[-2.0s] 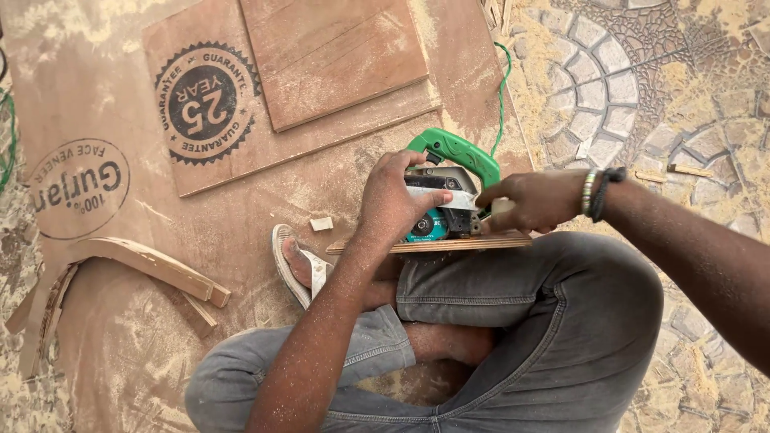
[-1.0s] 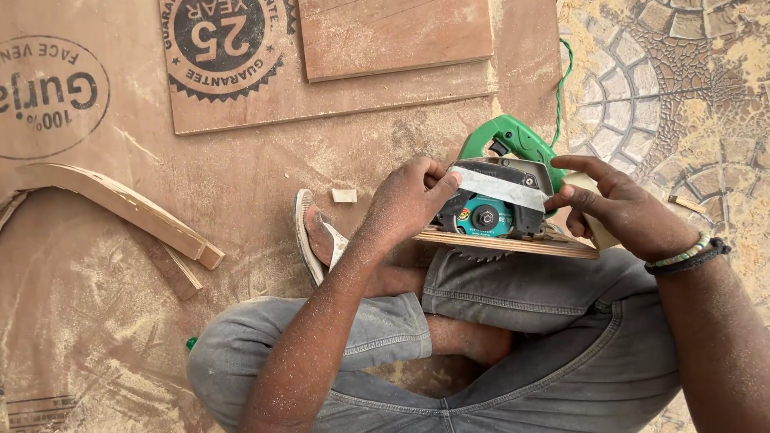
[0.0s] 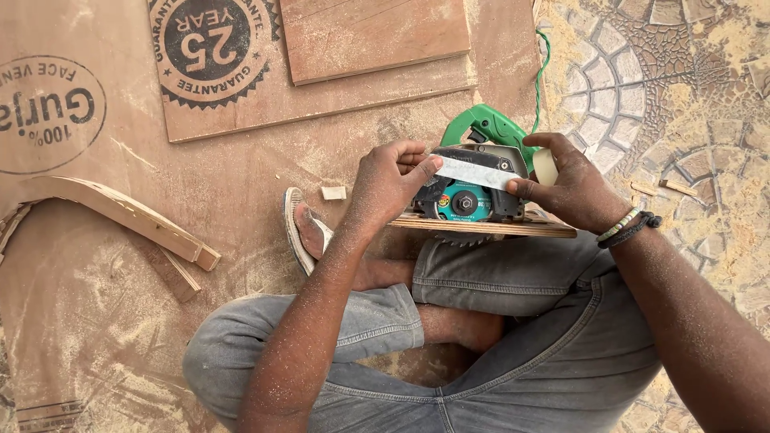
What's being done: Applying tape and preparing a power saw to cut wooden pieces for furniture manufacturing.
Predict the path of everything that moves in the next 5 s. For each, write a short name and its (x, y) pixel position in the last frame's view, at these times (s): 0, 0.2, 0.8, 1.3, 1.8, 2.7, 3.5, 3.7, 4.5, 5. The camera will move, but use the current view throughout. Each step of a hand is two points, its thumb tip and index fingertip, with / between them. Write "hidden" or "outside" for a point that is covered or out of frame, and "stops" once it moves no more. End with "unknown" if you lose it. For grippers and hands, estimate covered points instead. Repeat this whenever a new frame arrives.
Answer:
green circular saw with plywood base: (479, 178) (477, 180) (475, 174) (476, 173) (478, 169) (434, 182) stops
roll of masking tape: (545, 168) (544, 169) (544, 164) (568, 144) (586, 130) (474, 139) (471, 159) (464, 172) (564, 120) (580, 81)
strip of masking tape: hidden hidden hidden hidden hidden hidden (424, 140) (418, 158) (494, 162) (433, 175)
left hand: (439, 163)/(423, 149) (439, 163)/(425, 155) (435, 161)/(415, 146) (428, 165)/(422, 152) (434, 174)/(423, 149) (476, 198)/(462, 174) (421, 170)/(405, 132) (423, 160)/(394, 122) (441, 176)/(439, 161) (420, 159)/(411, 140)
right hand: (509, 187)/(529, 142) (510, 190)/(526, 142) (511, 187)/(527, 140) (538, 156)/(549, 116) (556, 138)/(570, 96) (469, 208)/(465, 102) (481, 205)/(465, 118) (473, 210)/(458, 126) (598, 75)/(569, 89) (491, 136)/(520, 79)

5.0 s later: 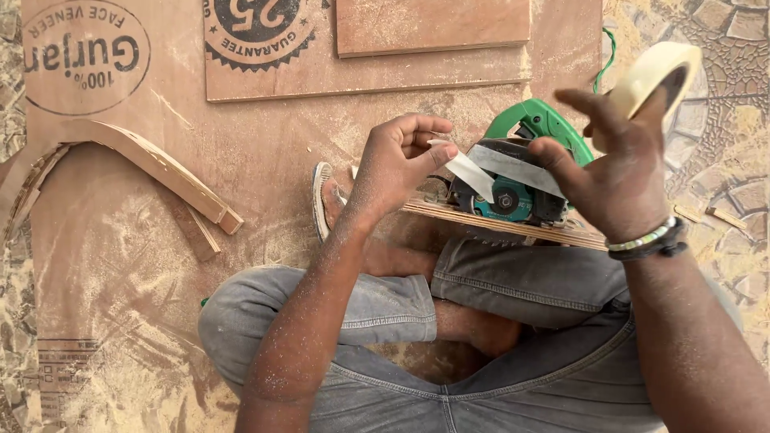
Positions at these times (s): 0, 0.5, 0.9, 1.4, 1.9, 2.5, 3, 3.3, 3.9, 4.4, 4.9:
green circular saw with plywood base: (520, 176) (503, 168) (497, 172) (489, 176) (479, 171) (483, 177) (475, 174) (474, 171) (492, 175) (482, 173) (481, 179)
roll of masking tape: (652, 91) (588, 106) (582, 102) (572, 103) (571, 97) (564, 110) (549, 104) (551, 99) (550, 104) (548, 103) (541, 102)
strip of masking tape: (467, 171) (458, 154) (457, 157) (458, 160) (459, 158) (463, 166) (453, 168) (457, 163) (470, 169) (456, 172) (451, 177)
left hand: (455, 152)/(449, 131) (449, 135)/(442, 117) (447, 133)/(439, 118) (453, 136)/(447, 127) (469, 144)/(467, 139) (474, 138)/(471, 127) (479, 150)/(474, 122) (472, 158)/(485, 152) (490, 162)/(503, 156) (479, 145)/(479, 165) (471, 171)/(452, 181)
right hand: (538, 139)/(584, 79) (477, 184)/(506, 125) (477, 188)/(508, 130) (474, 188)/(503, 132) (484, 184)/(511, 127) (501, 199)/(523, 140) (485, 190)/(505, 132) (485, 190)/(504, 132) (486, 194)/(507, 135) (481, 185)/(503, 133) (485, 177)/(489, 133)

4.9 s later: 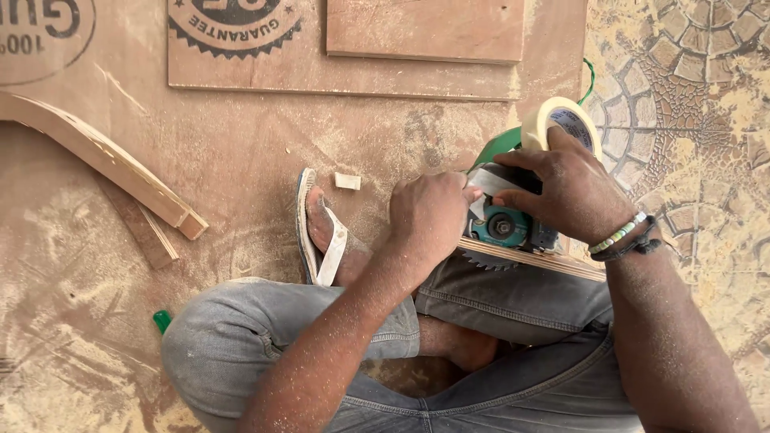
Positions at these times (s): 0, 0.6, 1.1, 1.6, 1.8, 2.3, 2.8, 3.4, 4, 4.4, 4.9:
green circular saw with plywood base: (505, 207) (494, 196) (497, 189) (474, 195) (479, 199) (481, 197) (478, 196) (499, 179) stops
roll of masking tape: (563, 135) (576, 134) (626, 118) (541, 140) (541, 138) (542, 137) (543, 135) (599, 119) (475, 184) (557, 157) (644, 183)
strip of masking tape: (478, 204) (497, 201) (496, 197) stops
strip of masking tape: hidden hidden hidden hidden hidden hidden hidden hidden hidden (470, 173) (641, 175)
left hand: (484, 196)/(459, 203) (468, 181)/(445, 181) (502, 130)/(469, 149) (470, 93)/(458, 148) (471, 99)/(454, 151) (475, 104)/(453, 150) (467, 123)/(459, 166) (468, 102)/(441, 100) (459, 190)/(448, 182) (418, 169)/(411, 153) (612, 238)/(599, 223)
right hand: (499, 203)/(504, 158) (496, 194)/(507, 152) (576, 113)/(573, 119) (525, 123)/(514, 161) (526, 122)/(514, 164) (526, 121)/(514, 165) (525, 121)/(514, 163) (582, 154)/(645, 54) (457, 229)/(472, 132) (521, 187)/(516, 133) (694, 142)/(640, 149)

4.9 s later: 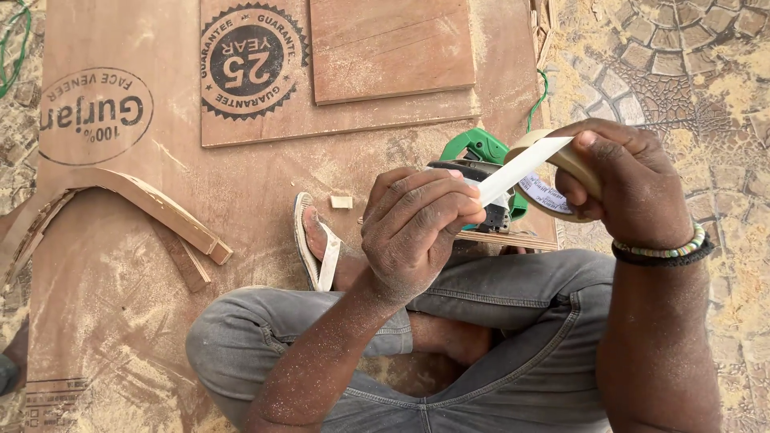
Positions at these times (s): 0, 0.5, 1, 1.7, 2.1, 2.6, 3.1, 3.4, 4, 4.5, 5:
roll of masking tape: (553, 176) (532, 168) (552, 161) (551, 164) (552, 184) (553, 174) (724, 161) (608, 152) (591, 159) (582, 164) (577, 167)
strip of masking tape: (520, 166) (486, 174) (507, 132) (507, 137) (493, 164) (514, 160) (541, 230) (523, 194) (506, 194) (506, 197) (502, 198)
left hand: (481, 212)/(467, 202) (448, 177)/(425, 157) (454, 218)/(424, 178) (436, 205)/(414, 187) (500, 200)/(459, 129) (476, 180)/(477, 163) (497, 210)/(502, 194) (513, 194)/(512, 193) (505, 196)/(498, 173) (484, 194)/(471, 200) (488, 201)/(469, 182)
right hand: (581, 136)/(543, 149) (541, 182)/(526, 186) (562, 150)/(540, 156) (559, 151)/(539, 159) (540, 171)/(530, 175) (559, 156)/(534, 165) (744, 152)/(726, 141) (546, 183)/(549, 150) (530, 185)/(533, 182) (526, 184)/(531, 185) (521, 194)/(525, 190)

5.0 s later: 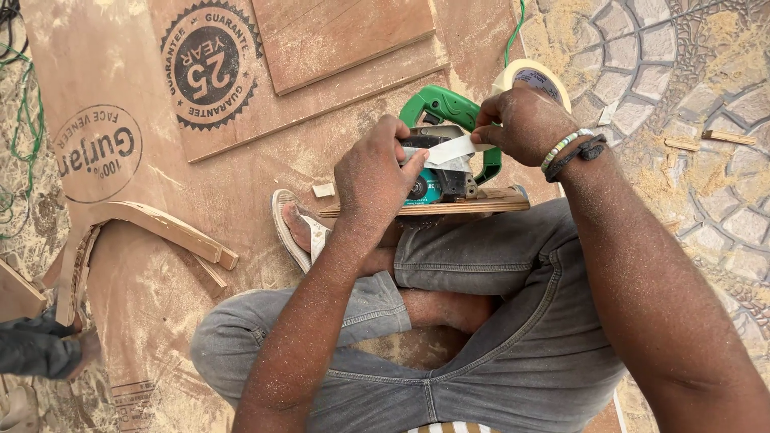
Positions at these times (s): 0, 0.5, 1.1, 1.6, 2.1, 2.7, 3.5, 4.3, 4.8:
green circular saw with plywood base: (439, 156) (439, 156) (439, 156) (439, 156) (439, 156) (429, 150) (427, 145) (428, 150) (409, 168)
roll of masking tape: (532, 91) (542, 101) (560, 84) (535, 91) (495, 120) (450, 111) (386, 108) (350, 132) (425, 120)
strip of masking tape: (452, 149) (458, 145) (446, 165) (438, 163) (442, 149) (466, 130) (480, 125) (484, 122) (512, 122)
left hand: (430, 157)/(407, 142) (446, 167)/(434, 112) (430, 179)/(461, 158) (424, 188)/(437, 165) (427, 158)/(431, 113) (432, 136)/(425, 109) (401, 166)/(377, 131) (400, 164)/(386, 148) (401, 158)/(399, 164)
right hand: (477, 138)/(484, 133) (480, 139)/(481, 132) (482, 129)/(504, 122) (477, 125)/(497, 126) (443, 135)/(472, 147) (447, 140)/(482, 130) (447, 139)/(484, 125) (456, 132)/(486, 106) (630, 31)/(624, 39)

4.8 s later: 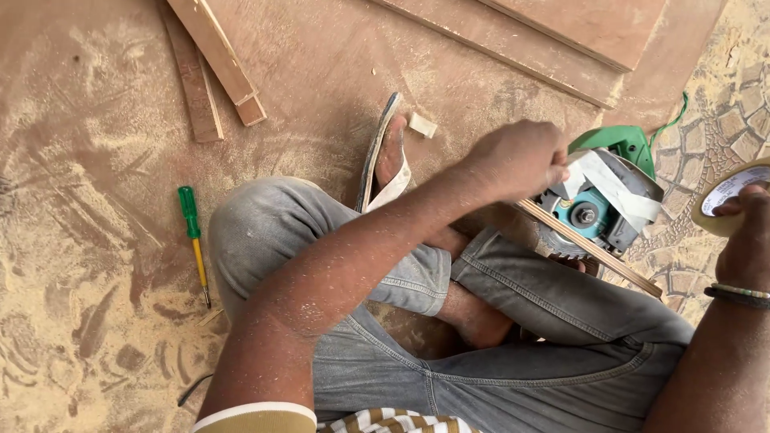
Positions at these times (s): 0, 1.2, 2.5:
green circular saw with plywood base: (598, 198) (631, 217) (739, 218)
roll of masking tape: (734, 198) outside outside
left hand: (568, 172)/(549, 172) (517, 186)/(482, 162) outside
right hand: (743, 210)/(729, 210) (669, 164)/(646, 162) (690, 242)/(705, 237)

